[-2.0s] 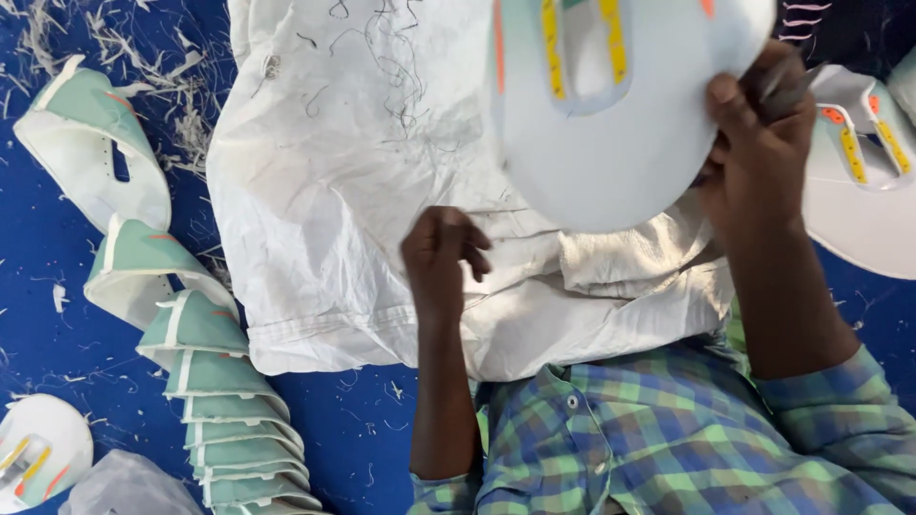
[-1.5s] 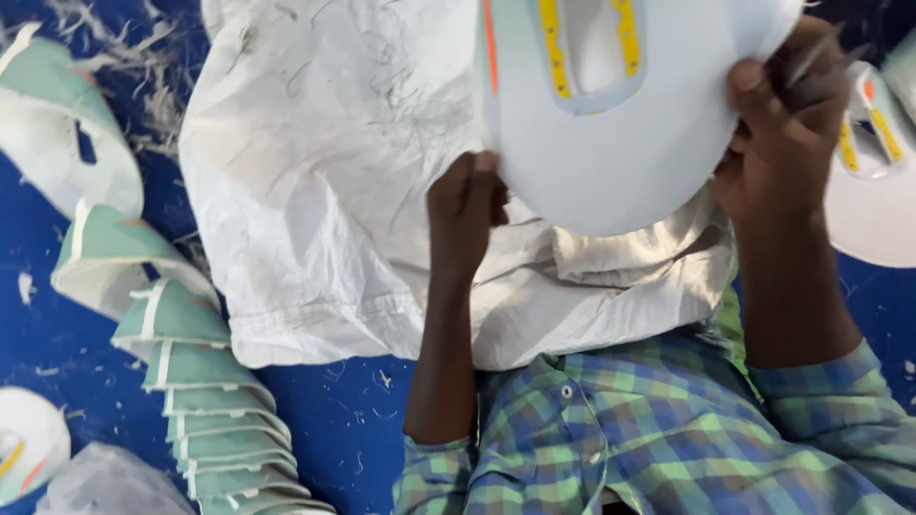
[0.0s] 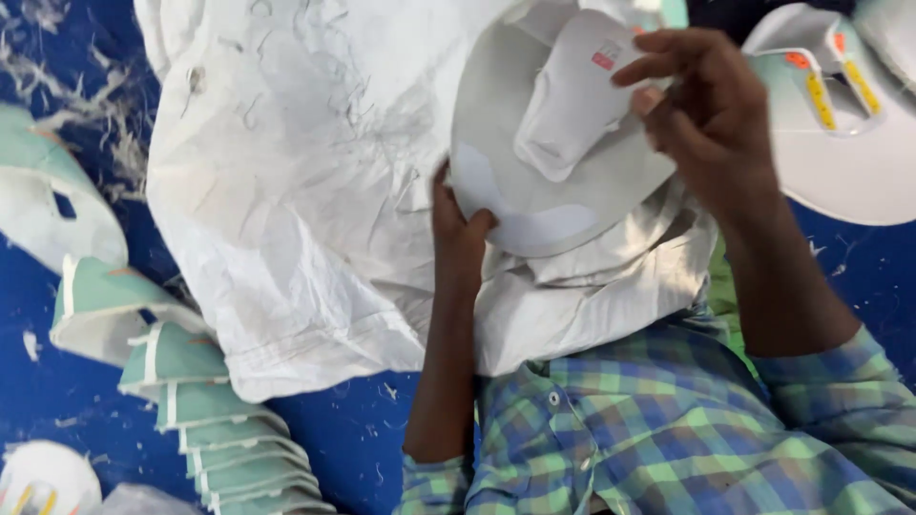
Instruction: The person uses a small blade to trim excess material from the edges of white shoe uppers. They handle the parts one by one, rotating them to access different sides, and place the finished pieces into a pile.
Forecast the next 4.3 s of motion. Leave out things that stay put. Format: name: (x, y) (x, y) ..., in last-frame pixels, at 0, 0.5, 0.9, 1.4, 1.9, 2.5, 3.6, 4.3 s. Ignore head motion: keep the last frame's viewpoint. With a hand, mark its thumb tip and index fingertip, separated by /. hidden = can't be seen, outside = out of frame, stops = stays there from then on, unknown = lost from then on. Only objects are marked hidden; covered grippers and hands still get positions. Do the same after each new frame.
small dark thread snips: (676, 97) (647, 108) (636, 141) (612, 164) (589, 154) (587, 142) (567, 134) (745, 110)
white and mint shoe upper: (565, 122) (580, 100) (575, 93) (586, 89) (590, 92) (595, 77) (600, 87) (584, 110)
left hand: (486, 218)/(459, 159) (569, 152)/(567, 123) (556, 135)/(551, 132) (573, 149)/(573, 112) (566, 124)/(562, 118) (568, 121)/(567, 116) (518, 142)/(520, 135) (503, 188)/(498, 185)
right hand: (649, 96)/(652, 53) (652, 114)/(642, 57) (620, 165)/(636, 118) (606, 183)/(613, 146) (594, 175)/(597, 138) (597, 163)/(603, 139) (574, 144)/(577, 125) (684, 135)/(753, 43)

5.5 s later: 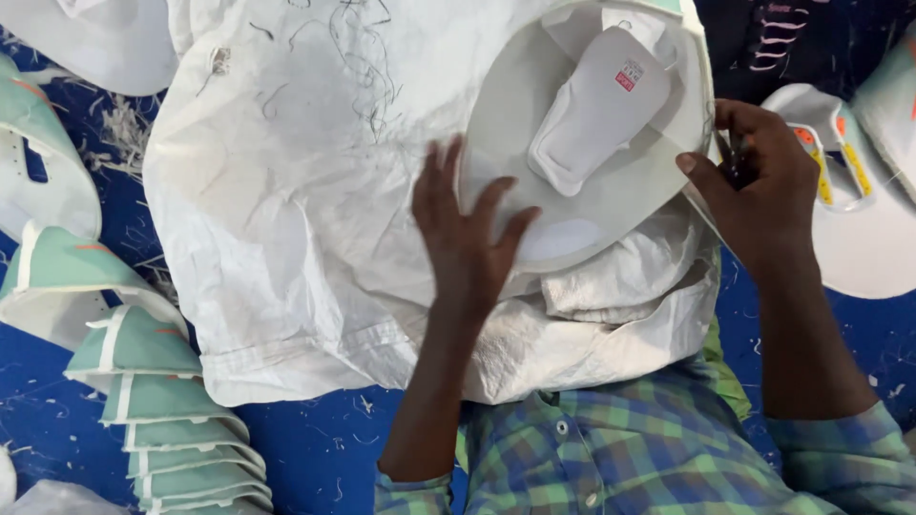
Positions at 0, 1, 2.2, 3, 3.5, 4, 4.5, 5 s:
small dark thread snips: (731, 160) (601, 222) hidden (772, 235) (855, 190) (539, 146) (478, 167) hidden
white and mint shoe upper: (587, 129) (596, 129) (627, 137) hidden hidden hidden hidden hidden
white and mint shoe upper: (762, 225) (762, 225) hidden (754, 167) (856, 150) (360, 108) (331, 189) (372, 152)
white and mint shoe upper: hidden hidden hidden hidden hidden (528, 36) (528, 36) (566, 10)
left hand: (527, 205)/(502, 179) (483, 172)/(448, 132) (553, 271)/(541, 219) (599, 247)/(613, 213) (745, 223)/(752, 183) (382, 269)/(337, 236) (309, 303)/(263, 275) (331, 267)/(323, 229)
right hand: (682, 165)/(718, 118) (591, 232)/(593, 188) (756, 178)/(803, 94) (717, 257)/(748, 208) (852, 198)/(846, 164) (528, 158)/(526, 102) (476, 178)/(465, 135) (465, 168)/(456, 146)

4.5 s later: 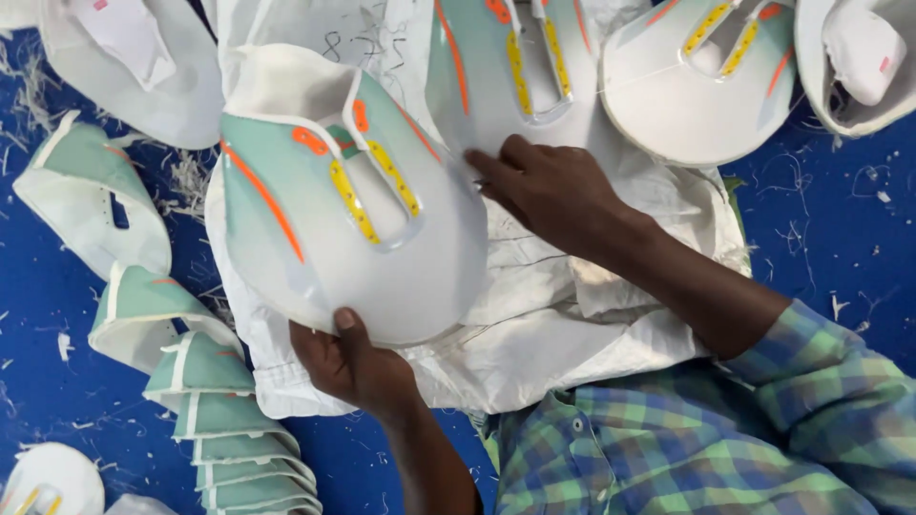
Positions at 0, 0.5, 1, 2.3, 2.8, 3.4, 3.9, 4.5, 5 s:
small dark thread snips: (484, 183) hidden hidden (591, 170) (575, 177) (585, 172) (591, 186) (555, 170) (549, 168)
white and mint shoe upper: (355, 207) (385, 179) (465, 178) (555, 107) (559, 113) (565, 113) (562, 117) (565, 110) (567, 108)
white and mint shoe upper: (518, 72) (553, 42) outside hidden hidden hidden hidden hidden hidden
left hand: (339, 311)/(299, 288) (358, 284)/(350, 251) (444, 231)/(432, 199) (549, 169)/(544, 161) (560, 178)/(557, 176) (564, 183)/(562, 178) (465, 171)/(451, 153) (530, 170)/(527, 165) (537, 175)/(537, 170)
right hand: (483, 192)/(471, 156) (474, 186)/(465, 167) (674, 91)/(701, 23) (596, 191)/(592, 140) (589, 192)/(586, 168) (592, 189)/(592, 172) (584, 202)/(592, 169) (565, 185)/(566, 163) (564, 182)/(560, 164)

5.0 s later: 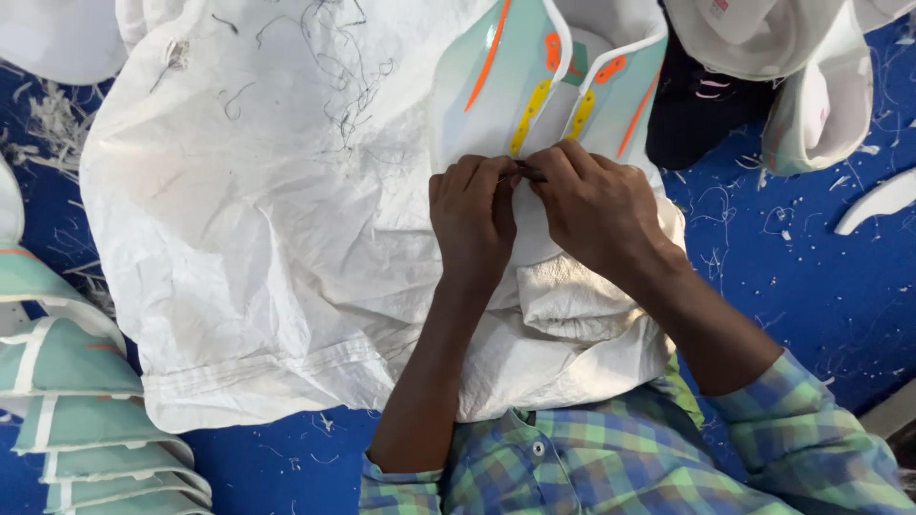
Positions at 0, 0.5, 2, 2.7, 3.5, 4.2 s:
small dark thread snips: (528, 170) (645, 156) (654, 171) (676, 158) (549, 179) (686, 181)
white and mint shoe upper: (547, 107) (525, 127) (530, 97) (560, 128) (568, 124) (569, 122)
left hand: (514, 176)/(516, 170) (399, 154)/(321, 114) (581, 259)/(543, 152) (490, 206)/(441, 142) (524, 158)/(520, 155) (566, 194)/(574, 175)
right hand: (541, 188)/(541, 167) (616, 170)/(649, 127) (618, 182)/(633, 116) (643, 170)/(671, 118) (550, 194)/(553, 167) (654, 177)/(678, 143)

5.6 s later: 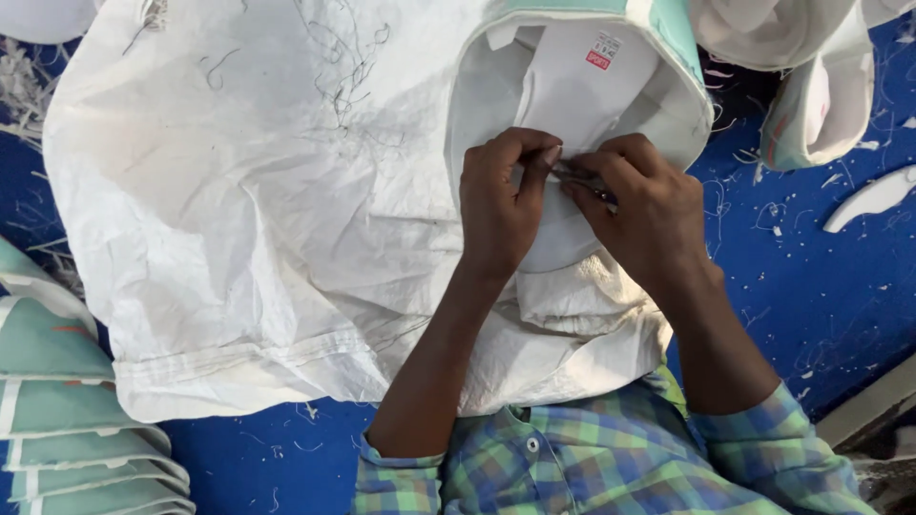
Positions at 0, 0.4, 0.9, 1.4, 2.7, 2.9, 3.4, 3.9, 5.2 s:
small dark thread snips: (575, 175) (582, 173) (680, 168) (684, 176) (686, 158) (686, 158) (593, 121) (720, 65) (668, 124)
white and mint shoe upper: (575, 112) (575, 116) (568, 123) (569, 127) (575, 113) (575, 107) (538, 126) (563, 123) (562, 91)
left hand: (554, 150)/(553, 146) (553, 158)/(550, 155) (541, 181)/(552, 152) (356, 178)/(357, 180) (477, 85)/(408, 26) (486, 36)/(476, 27) (433, 50)/(446, 66) (344, 97)/(291, 77) (576, 188)/(551, 203)
right hand: (569, 185)/(581, 166) (576, 183)/(589, 170) (629, 173)/(680, 136) (630, 170)/(682, 115) (633, 160)/(681, 101) (629, 164)/(676, 111) (565, 117)/(591, 49) (682, 95)/(720, 65) (594, 148)/(672, 63)

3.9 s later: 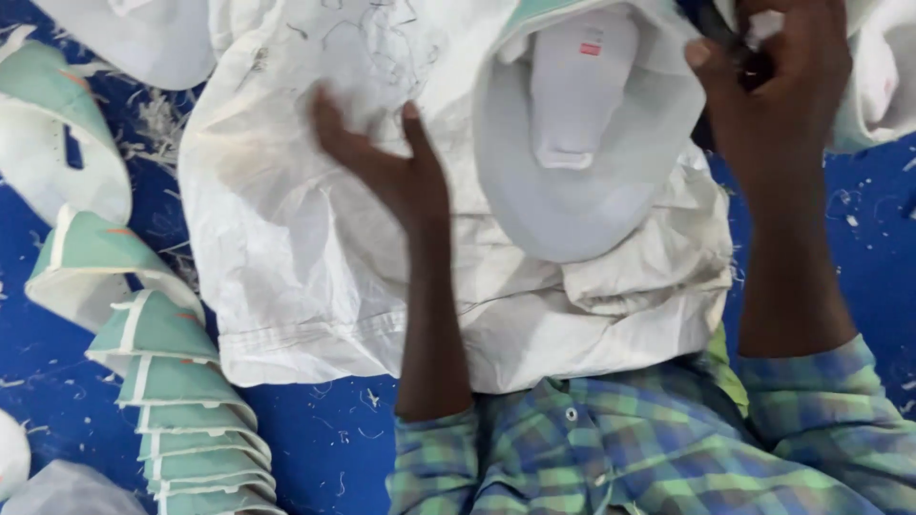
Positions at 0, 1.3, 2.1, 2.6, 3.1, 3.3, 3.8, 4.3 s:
small dark thread snips: (727, 40) (687, 103) (677, 104) (657, 159) (593, 171) (618, 166) (641, 156) (610, 189)
white and mint shoe upper: (584, 114) (580, 86) (569, 84) (545, 93) (535, 112) (526, 122) (532, 120) (509, 292)
left hand: (388, 113)/(347, 103) (597, 171)/(575, 188) (603, 170)/(574, 160) (576, 176)/(579, 164) (576, 214)/(581, 203) (554, 237)/(557, 233) (595, 230)/(543, 161) (477, 202)/(469, 205)
right hand: (695, 74)/(726, 41) (615, 134)/(685, 46) (605, 132)/(676, 39) (623, 158)/(655, 85) (586, 185)/(590, 153) (602, 176)/(610, 161) (621, 166)/(641, 126) (614, 201)/(605, 148)

